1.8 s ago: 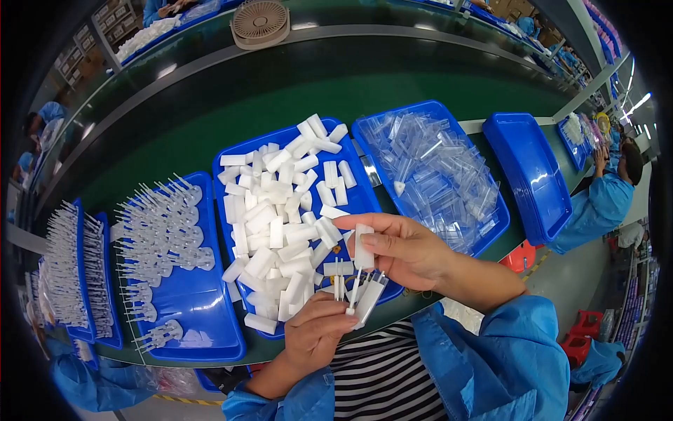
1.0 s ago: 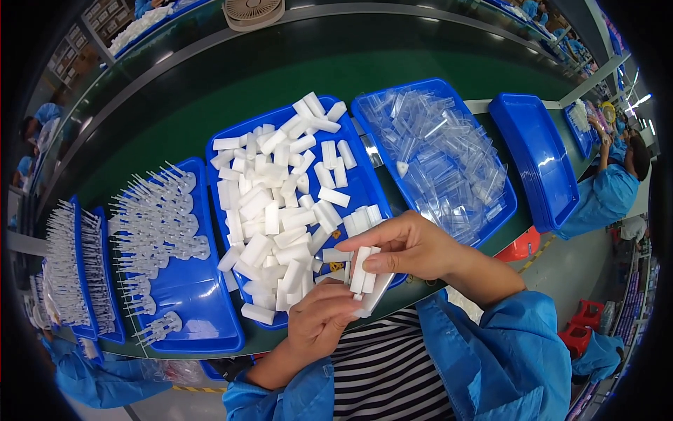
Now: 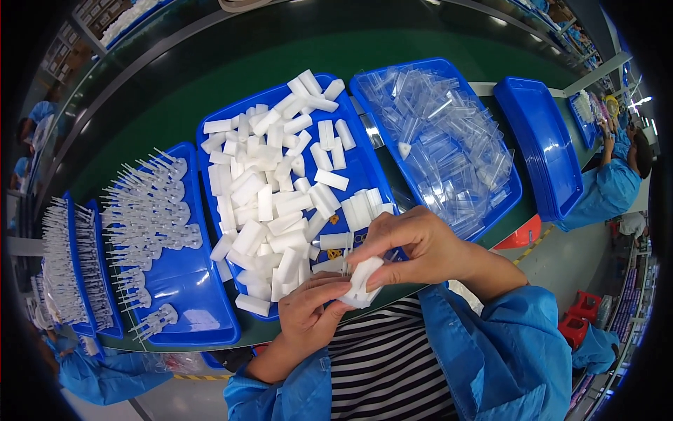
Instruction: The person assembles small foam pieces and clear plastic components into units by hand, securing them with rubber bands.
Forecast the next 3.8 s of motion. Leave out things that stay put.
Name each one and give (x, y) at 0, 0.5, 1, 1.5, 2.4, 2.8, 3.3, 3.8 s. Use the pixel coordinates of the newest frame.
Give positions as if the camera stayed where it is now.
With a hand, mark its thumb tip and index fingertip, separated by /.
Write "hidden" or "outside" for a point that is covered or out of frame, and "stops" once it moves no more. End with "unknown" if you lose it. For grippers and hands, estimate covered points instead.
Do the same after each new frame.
white plastic pronged base assembly: (359, 293) (366, 296) (364, 287) (363, 283) (361, 283) (358, 279) (354, 281) (350, 285)
clear plastic tube: hidden hidden hidden (428, 162) (380, 229) (375, 226) (371, 228) (368, 234)
left hand: (354, 302)/(348, 284) (363, 307)/(380, 299) (352, 303)/(375, 294) (360, 305)/(373, 287) (365, 304)/(378, 287) (363, 300)/(374, 282) (358, 301)/(367, 280) (357, 300)/(342, 259)
right hand: (370, 288)/(355, 262) (365, 291)/(359, 271) (463, 124)/(459, 99) (423, 175)/(429, 157) (376, 225)/(353, 196) (373, 228)/(354, 190) (369, 229)/(351, 197) (368, 234)/(352, 200)

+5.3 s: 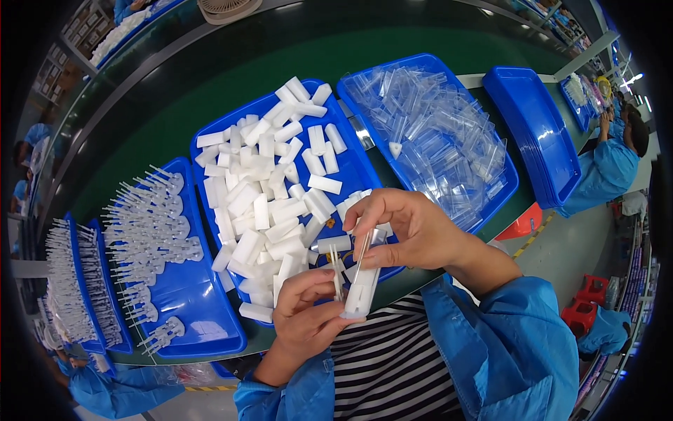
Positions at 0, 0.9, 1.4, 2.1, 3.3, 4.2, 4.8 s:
white plastic pronged base assembly: (352, 300) (338, 295) (350, 289) (350, 292) (342, 290) (326, 287) (349, 284)
white foam piece: (361, 292) (345, 284) (358, 283) (359, 287) (347, 282) (330, 278) (356, 280)
white foam piece: (325, 184) (325, 184) (325, 184) (325, 184) (325, 184) (327, 180) (332, 212)
clear plastic tube: (367, 259) (350, 274) (361, 277) (362, 282) (352, 277) (330, 269) (358, 272)
left hand: (359, 314)/(347, 301) (347, 309)/(331, 298) (349, 309)/(334, 291) (346, 311)/(332, 291) (340, 314)/(321, 290) (335, 307)/(313, 293) (349, 302)/(349, 294)
right hand: (364, 266)/(358, 235) (343, 296)/(335, 264) (383, 264)/(353, 258) (380, 270)/(366, 263) (370, 268)/(361, 263) (333, 188)/(317, 170) (329, 217)/(299, 191)

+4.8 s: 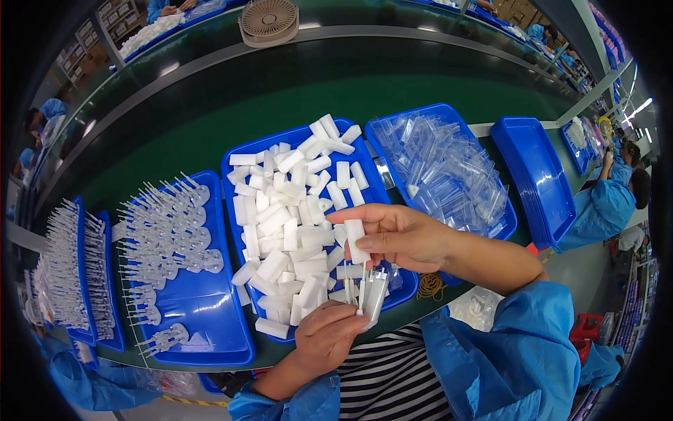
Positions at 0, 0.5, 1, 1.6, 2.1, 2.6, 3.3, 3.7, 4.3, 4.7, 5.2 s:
white foam piece: (356, 241) (363, 257) (372, 283) (369, 298) (367, 304) (359, 304) (375, 304) (373, 302) (366, 299) (369, 300) (375, 302)
clear plastic tube: hidden hidden hidden hidden hidden hidden (402, 234) (388, 259) (384, 261) (384, 264) (386, 268)
left hand: (363, 324)/(366, 315) (364, 321)/(366, 312) (366, 321)/(369, 311) (362, 325)/(364, 310) (360, 328)/(378, 319) (356, 327)/(372, 317) (363, 331)/(385, 318) (363, 329)/(385, 317) (359, 324)/(379, 310) (365, 323)/(357, 285) (368, 323)/(368, 289)
right hand: (357, 244)/(329, 219) (364, 254)/(341, 231) (378, 279)/(366, 266) (381, 303)/(362, 284) (428, 199)/(408, 172) (442, 169)/(433, 163) (403, 236)/(382, 202) (388, 258)/(366, 227) (387, 258)/(366, 227) (387, 266)/(368, 230) (386, 268)/(364, 241)

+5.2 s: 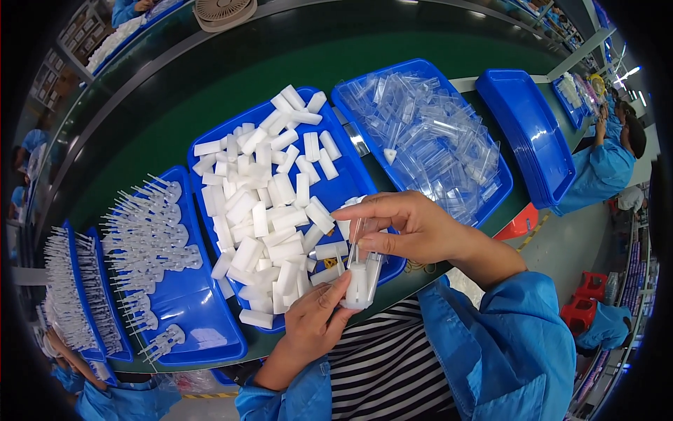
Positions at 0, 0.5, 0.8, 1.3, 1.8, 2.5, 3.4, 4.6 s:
white plastic pronged base assembly: (356, 293) (357, 297) (356, 298) (356, 304) (334, 298) (335, 294) (337, 293) (349, 300)
white foam piece: (359, 282) (362, 288) (363, 289) (360, 291) (336, 292) (341, 287) (346, 285) hidden
white foam piece: (311, 146) (311, 146) (311, 146) (311, 146) hidden hidden (321, 238) (340, 289)
clear plastic tube: (364, 246) (367, 254) (367, 269) (360, 285) (335, 282) (341, 280) (347, 278) hidden
left hand: (355, 304)/(348, 270) (356, 307)/(353, 278) (352, 308)/(344, 300) (352, 313)/(341, 304) (340, 316)/(327, 314) (339, 317)/(331, 309) (343, 313)/(336, 304) (348, 310)/(328, 295)
right hand: (365, 246)/(337, 218) (367, 256)/(338, 232) (370, 271)/(355, 252) (361, 299)/(341, 271) (323, 173)/(301, 159) (333, 173)/(327, 173) (338, 221)/(335, 215) (356, 282)/(333, 270)

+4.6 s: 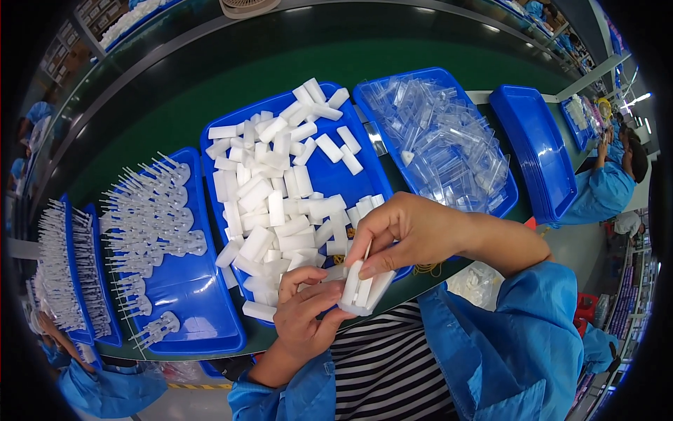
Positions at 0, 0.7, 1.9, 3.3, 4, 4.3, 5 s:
white plastic pronged base assembly: (360, 297) (363, 303) (359, 293) (365, 290) (366, 291) (370, 294) (375, 295)
white foam piece: (357, 283) (359, 290) (357, 285) (367, 282) (369, 282) (372, 287) (380, 287)
clear plastic tube: hidden hidden (422, 205) (377, 237) (378, 242) (381, 248) (388, 260)
left hand: (356, 307)/(339, 291) (359, 313)/(374, 307) (354, 311)/(369, 305) (351, 305)/(372, 300) (356, 306)/(378, 297) (362, 308)/(383, 301) (373, 316)/(387, 306)
right hand: (369, 278)/(346, 265) (368, 295)/(346, 277) (419, 221)/(414, 200) (373, 234)/(350, 211) (378, 246)/(359, 215) (379, 252)/(362, 220) (388, 266)/(366, 238)

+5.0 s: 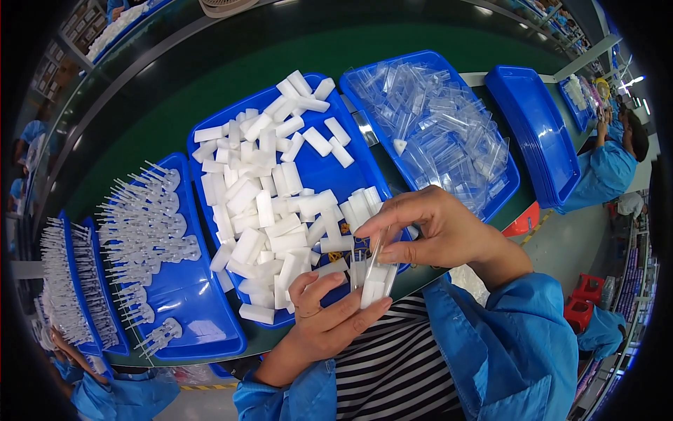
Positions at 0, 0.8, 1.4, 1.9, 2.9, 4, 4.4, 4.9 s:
white plastic pronged base assembly: (371, 292) (358, 305) (335, 296) (337, 291) (354, 288) (364, 300) (360, 290) (357, 289)
white foam piece: (374, 286) (362, 291) (328, 289) (343, 286) (364, 283) hidden hidden hidden
white foam piece: (318, 142) (318, 142) (316, 141) (324, 164) (347, 253) (356, 291) (355, 284) (352, 280)
clear plastic tube: (383, 256) (364, 283) (327, 281) (342, 276) (365, 275) hidden hidden hidden
left hand: (372, 312)/(385, 303) (360, 316)/(344, 299) (346, 322)/(327, 309) (350, 315)/(328, 300) (360, 308)/(355, 298) (364, 318)/(368, 304) (364, 316)/(369, 302) (362, 312)/(367, 293)
right hand: (383, 262)/(358, 234) (365, 299)/(338, 263) (318, 145)/(311, 126) (327, 172)/(317, 160) (344, 247)/(319, 234) (368, 288)/(351, 275) (431, 111)/(418, 98) (422, 131)/(409, 121)

